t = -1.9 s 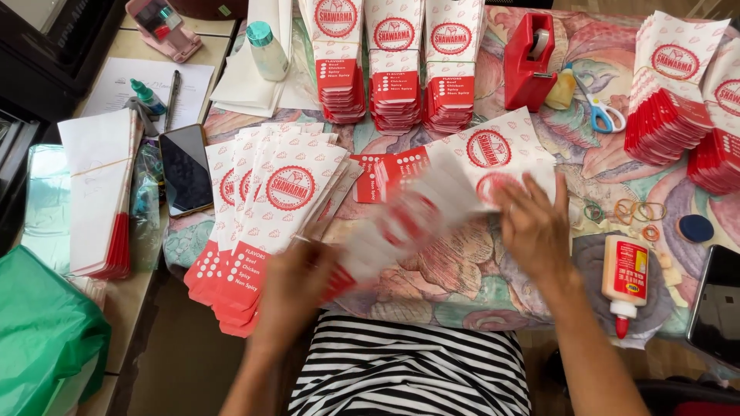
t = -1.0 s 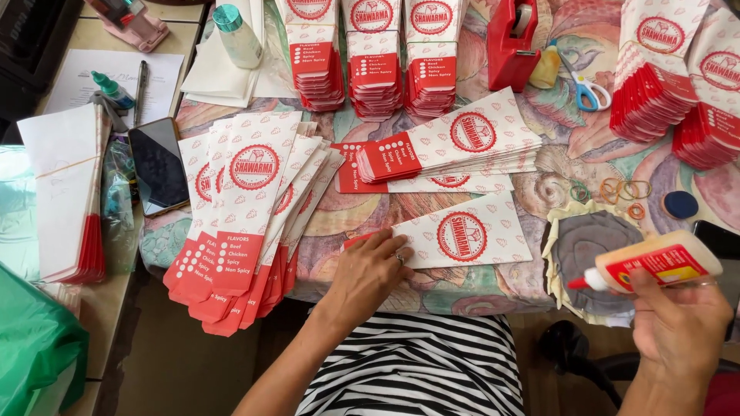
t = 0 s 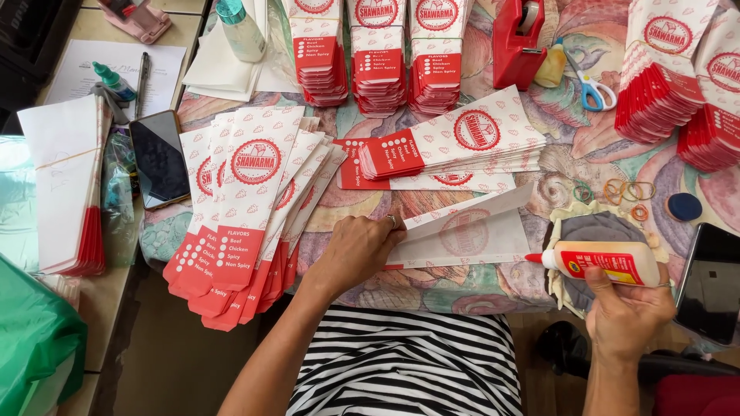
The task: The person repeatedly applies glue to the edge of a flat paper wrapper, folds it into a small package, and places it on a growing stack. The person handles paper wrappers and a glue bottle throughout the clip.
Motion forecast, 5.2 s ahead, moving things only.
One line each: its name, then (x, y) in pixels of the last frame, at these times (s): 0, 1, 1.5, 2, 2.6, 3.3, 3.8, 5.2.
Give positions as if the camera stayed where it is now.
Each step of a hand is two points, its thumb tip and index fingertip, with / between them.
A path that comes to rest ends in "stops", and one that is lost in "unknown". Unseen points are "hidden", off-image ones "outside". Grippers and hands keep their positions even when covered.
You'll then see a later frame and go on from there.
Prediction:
white glue bottle with red nozzle: (601, 262) (472, 250) (615, 247) (617, 260) (617, 260) (617, 260) (617, 260) (536, 273)
red and white shawarma wrapper: (449, 233) (448, 225) (439, 246) (438, 245) (439, 246) (440, 246) (452, 143) (454, 140)
red and white shawarma wrapper: (249, 192) (249, 192) (249, 192) (249, 192) (249, 192) (249, 192) (285, 197) (453, 233)
left hand: (402, 232)/(381, 243) (404, 241)/(404, 239) (403, 265)/(405, 256) (401, 265)/(400, 262) (421, 253)/(407, 255) (424, 305)/(430, 246) (251, 205)/(239, 192) (407, 231)/(394, 232)
right hand: (590, 267)/(622, 261) (481, 267)/(499, 244) (612, 247)/(627, 237) (492, 279)/(487, 274) (453, 276)/(467, 214) (460, 285)/(475, 212) (478, 169)/(472, 149) (527, 280)/(556, 269)

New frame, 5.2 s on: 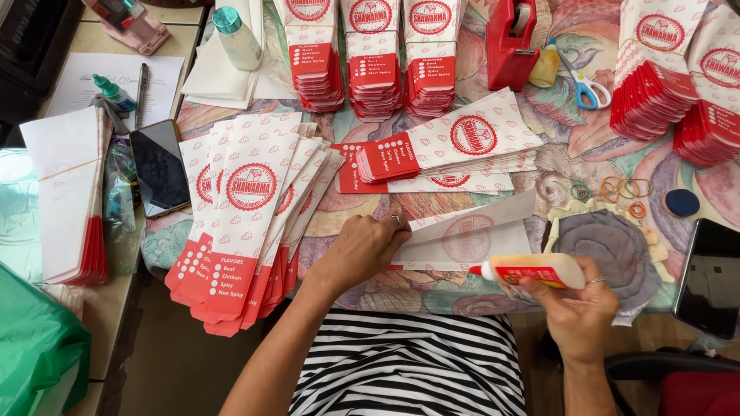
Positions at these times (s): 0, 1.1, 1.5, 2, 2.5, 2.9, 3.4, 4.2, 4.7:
white glue bottle with red nozzle: (534, 272) (408, 264) (599, 248) (619, 264) stops
red and white shawarma wrapper: (451, 235) (454, 228) (445, 242) (443, 242) (442, 243) (441, 244) (437, 245) (443, 241) (448, 183)
red and white shawarma wrapper: (243, 216) (243, 216) (243, 216) (243, 216) (243, 216) (243, 216) (243, 216) (243, 216) (293, 201)
left hand: (405, 233)/(392, 235) (405, 225)/(394, 227) (411, 267)/(411, 257) (412, 266)/(395, 276) (410, 269)/(410, 261) (417, 274)/(411, 270) (376, 267)/(359, 272) (451, 306)/(443, 247) (264, 207)/(242, 180)
right hand: (526, 279)/(554, 267) (407, 276)/(422, 264) (608, 249)/(658, 244) (498, 278)/(494, 270) (495, 271)/(492, 265) (464, 243)/(465, 218) (449, 272)/(450, 208) (567, 239)/(545, 189) (481, 197)/(465, 185)

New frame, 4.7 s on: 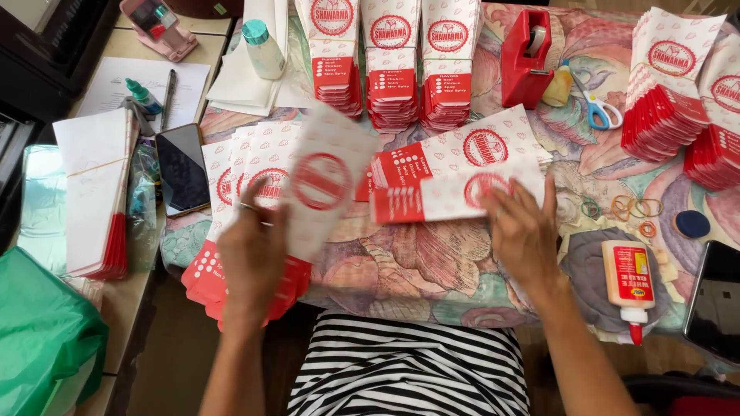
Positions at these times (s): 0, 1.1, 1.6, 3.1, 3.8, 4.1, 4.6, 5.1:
white glue bottle with red nozzle: (629, 281) (606, 278) (599, 276) (628, 280) (622, 274) stops
red and white shawarma wrapper: (460, 194) (461, 153) stops
red and white shawarma wrapper: (310, 205) (458, 239) (461, 236) (459, 241) stops
left hand: (283, 209)/(264, 182) (420, 244)/(407, 256) (416, 230)/(399, 238) (426, 261)/(418, 262) (422, 271)/(426, 263) (417, 284)/(427, 262) (433, 250)/(428, 237) (449, 269)/(448, 230)
right hand: (492, 209)/(477, 197) (592, 285)/(629, 271) (591, 279)/(622, 273) (636, 256)/(655, 258) (504, 269)/(503, 267) (462, 256)/(467, 217) (464, 266)/(469, 213) (513, 237)/(536, 195)

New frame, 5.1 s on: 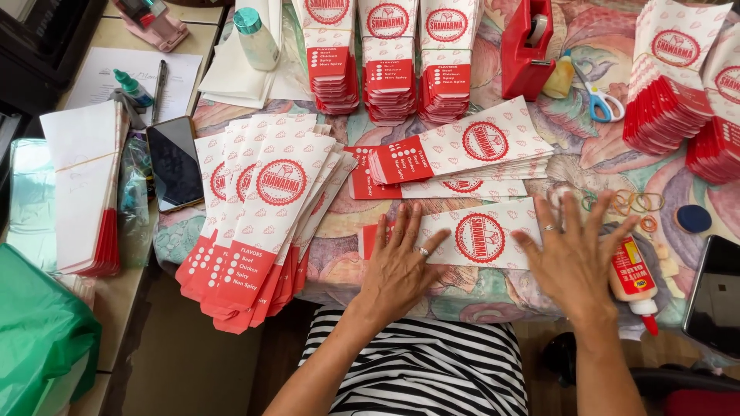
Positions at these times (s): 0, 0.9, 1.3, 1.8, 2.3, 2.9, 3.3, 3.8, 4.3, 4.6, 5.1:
white glue bottle with red nozzle: (630, 273) (630, 273) (623, 275) (665, 285) (551, 267) (606, 269) (487, 263) (476, 250) (608, 255) (612, 262) (612, 262)
red and white shawarma wrapper: (457, 238) (462, 149) stops
red and white shawarma wrapper: (267, 211) (449, 237) (451, 237) (453, 238) (457, 233) (459, 233) (458, 229) (458, 224) (450, 239) stops
left hand: (449, 267)/(449, 228) (256, 209)/(240, 171) (418, 264)/(418, 243) (412, 260)/(420, 254) (418, 235)/(403, 246) (413, 226)/(403, 227) (412, 222)/(392, 227) (413, 227)/(405, 229) (426, 287)/(430, 257) (422, 288)/(431, 258) (410, 293)/(346, 237)
right hand: (515, 235)/(538, 192) (468, 283)/(476, 250) (605, 263)/(636, 269) (661, 295)/(671, 280) (541, 277)/(568, 262) (595, 270)/(624, 261) (481, 272)/(492, 258) (484, 260)/(499, 253) (604, 252)/(624, 230) (449, 308)/(464, 248) (503, 294)/(529, 246)

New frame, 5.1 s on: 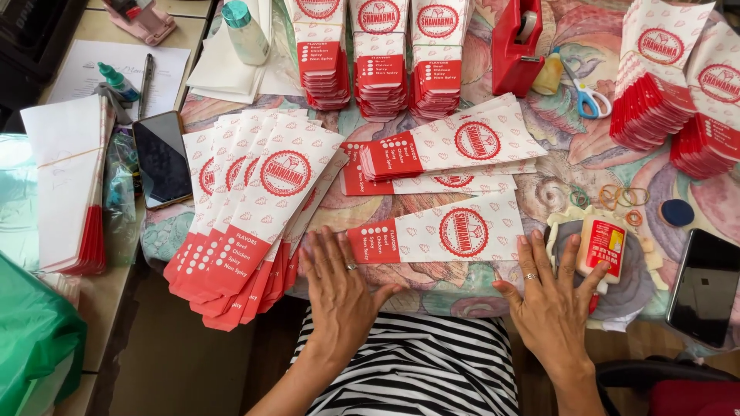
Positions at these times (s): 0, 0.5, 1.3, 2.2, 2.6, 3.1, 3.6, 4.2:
white glue bottle with red nozzle: (601, 253) (601, 253) (601, 253) (630, 253) (521, 259) (606, 264) (535, 260) (427, 246)
red and white shawarma wrapper: (441, 233) (440, 231) (454, 166) (452, 141) stops
red and white shawarma wrapper: (268, 200) (268, 200) (275, 198) (447, 233) (449, 232) (454, 231) (454, 230) (461, 217)
left hand: (404, 288)/(340, 231) (453, 288)/(434, 225) (257, 191)/(237, 176) (416, 257)/(413, 242) (410, 227)/(390, 237) (410, 225)/(398, 225) (409, 221)/(389, 224) (404, 220)/(397, 223)
right hand: (496, 287)/(521, 239) (438, 268)/(447, 212) (471, 184)/(467, 177) (623, 262)/(635, 246) (514, 268)/(536, 254) (603, 266)/(632, 258) (533, 267)/(555, 258) (434, 252)/(452, 243)

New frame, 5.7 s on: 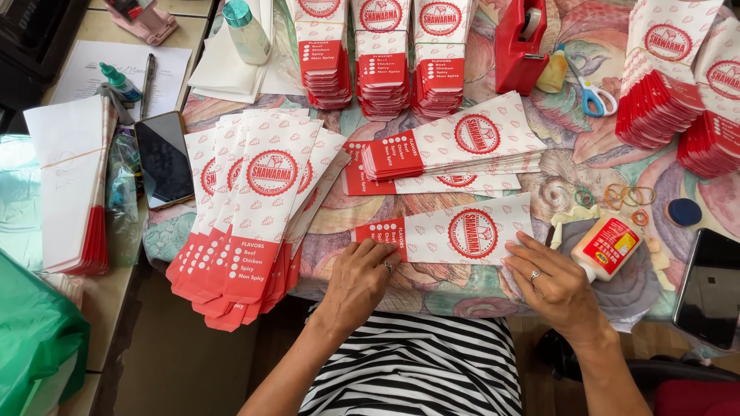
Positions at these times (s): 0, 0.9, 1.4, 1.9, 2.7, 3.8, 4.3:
red and white shawarma wrapper: (449, 235) (452, 234) (454, 234) (450, 237) (446, 239) (432, 247) (458, 143)
red and white shawarma wrapper: (262, 203) (262, 203) (262, 203) (262, 203) (262, 203) (262, 203) (443, 254)
left hand: (398, 262)/(396, 255) (397, 264)/(406, 261) (413, 272)/(425, 259) (458, 233)/(464, 230) (346, 264)/(341, 220) (408, 262)/(406, 244) (395, 278)/(395, 253)
right hand: (511, 264)/(506, 257) (511, 262)/(511, 263) (502, 263)/(489, 211) (504, 266)/(500, 200) (487, 277)/(501, 199) (504, 326)/(534, 266) (504, 172)/(492, 146)

